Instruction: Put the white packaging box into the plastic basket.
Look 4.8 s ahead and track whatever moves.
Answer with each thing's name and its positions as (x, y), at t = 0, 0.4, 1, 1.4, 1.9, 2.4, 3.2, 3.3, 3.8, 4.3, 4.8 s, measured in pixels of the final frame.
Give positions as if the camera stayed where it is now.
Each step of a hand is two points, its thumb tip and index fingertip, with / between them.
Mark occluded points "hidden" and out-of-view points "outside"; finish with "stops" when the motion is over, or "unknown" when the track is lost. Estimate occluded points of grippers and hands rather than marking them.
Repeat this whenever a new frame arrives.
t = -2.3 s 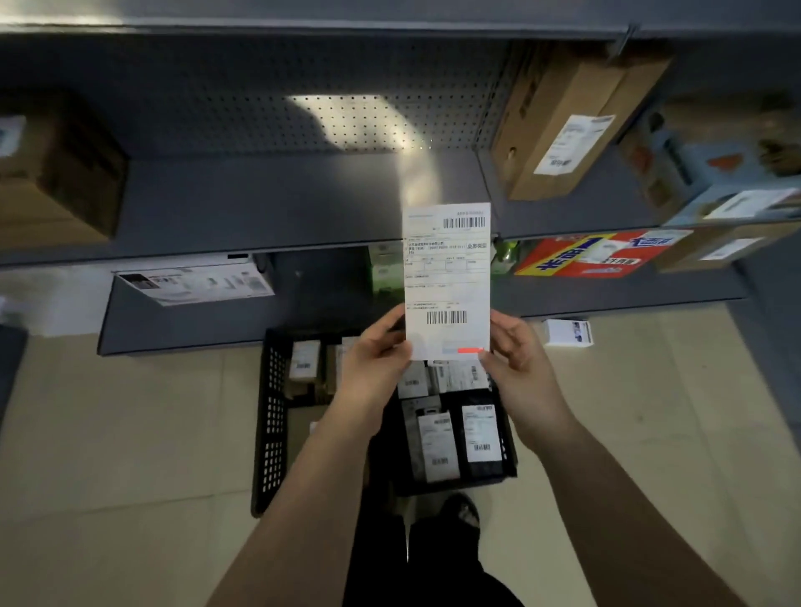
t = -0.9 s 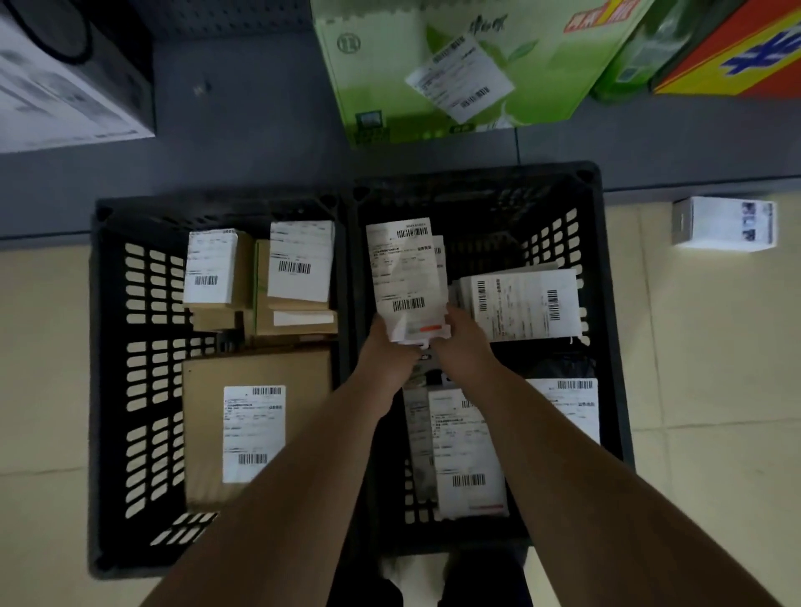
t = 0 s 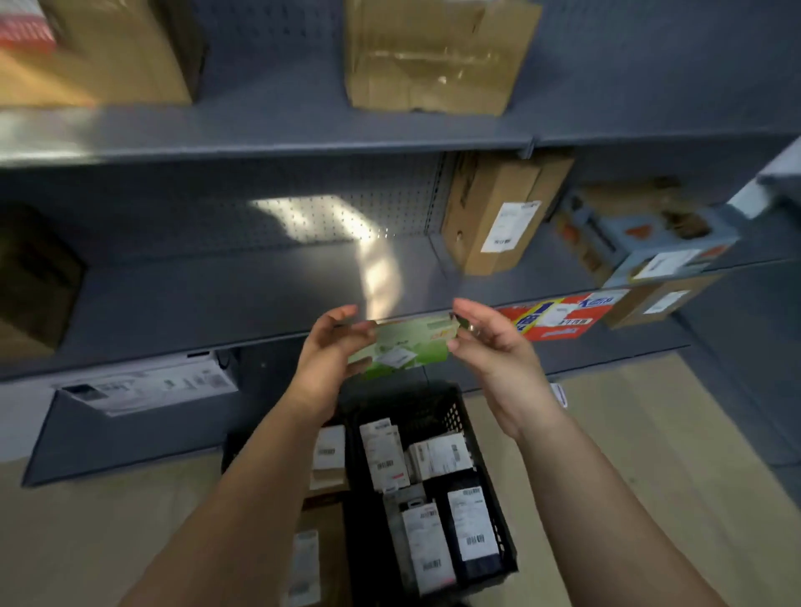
left hand: (370, 334)/(363, 312) outside unknown
right hand: (447, 347)/(452, 306) (617, 108)/outside unknown

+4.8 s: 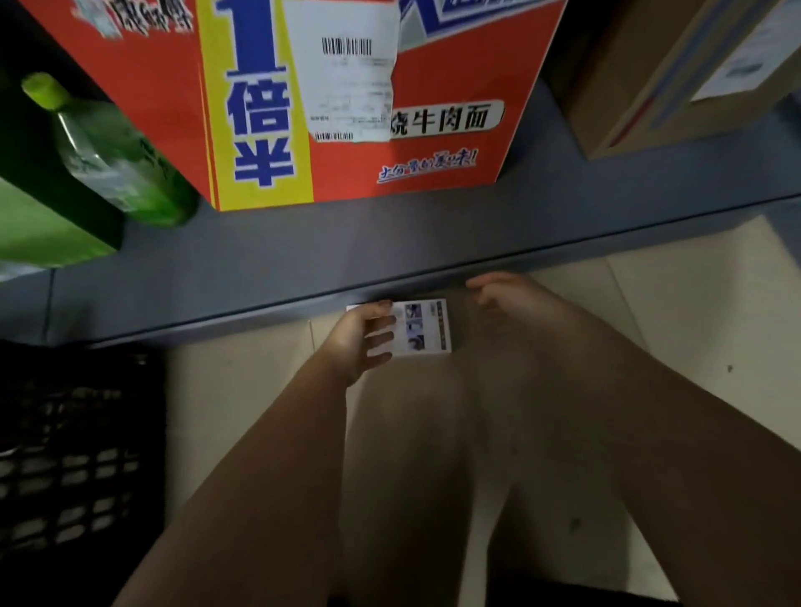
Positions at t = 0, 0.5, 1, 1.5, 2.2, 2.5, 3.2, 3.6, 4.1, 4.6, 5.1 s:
white packaging box with printed pictures and shipping label: (404, 328) (404, 328) (406, 337) (459, 305) (447, 105) (444, 109) (416, 102) (466, 35) (556, 17) (483, 27) (490, 45)
left hand: (388, 313)/(399, 309) (342, 313)/(353, 322) (345, 322)/(351, 344) (413, 279)/(399, 315) (358, 95)/(423, 153) (382, 91)/(411, 134) (382, 146)/(399, 119) (477, 134)/(474, 78) (408, 92)/(385, 39) (435, 138)/(421, 73) (460, 185)/(426, 125)
right hand: (482, 304)/(463, 290) (476, 324)/(468, 325) (444, 328)/(440, 332) (507, 257)/(508, 276) (491, 164)/(473, 52) (490, 174)/(451, 73) (522, 91)/(483, 124) (487, 104)/(484, 71) (572, 48)/(567, 24) (530, 54)/(545, 34) (565, 140)/(563, 104)

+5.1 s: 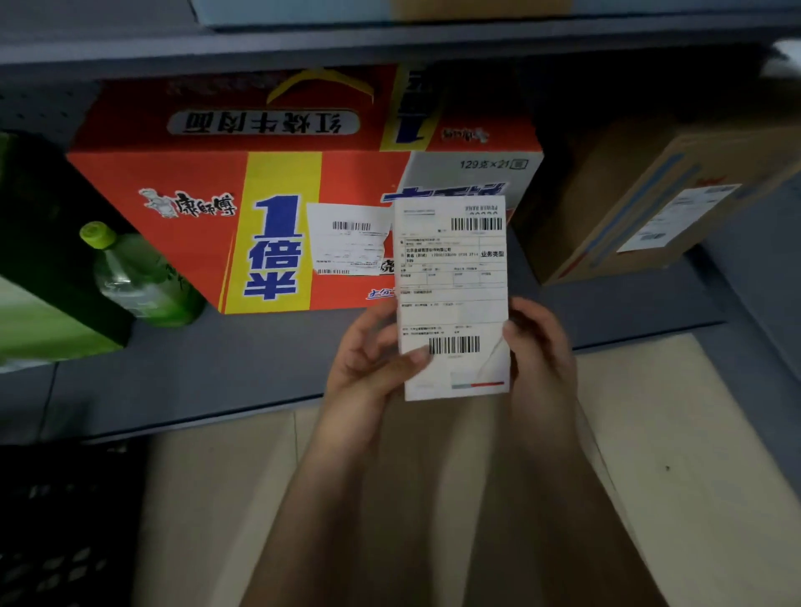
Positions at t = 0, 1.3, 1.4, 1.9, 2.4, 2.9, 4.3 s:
white packaging box with printed pictures and shipping label: (453, 297) hidden hidden hidden hidden hidden outside

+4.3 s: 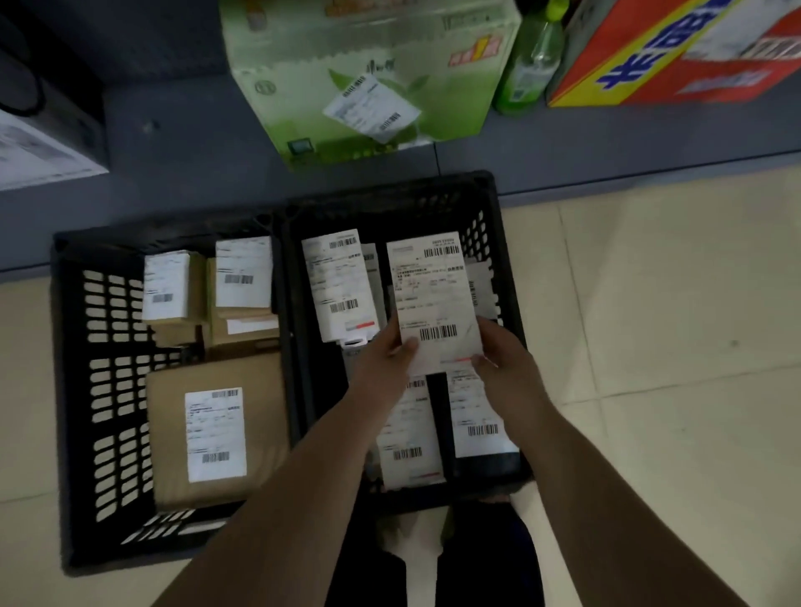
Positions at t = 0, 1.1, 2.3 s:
white packaging box with printed pictures and shipping label: (433, 303) (458, 246) (435, 241)
left hand: (415, 339)/(418, 310) (436, 295)/(439, 256) (377, 262)/(398, 225)
right hand: (474, 360)/(461, 320) (460, 299)/(488, 259) (414, 296)/(408, 288)

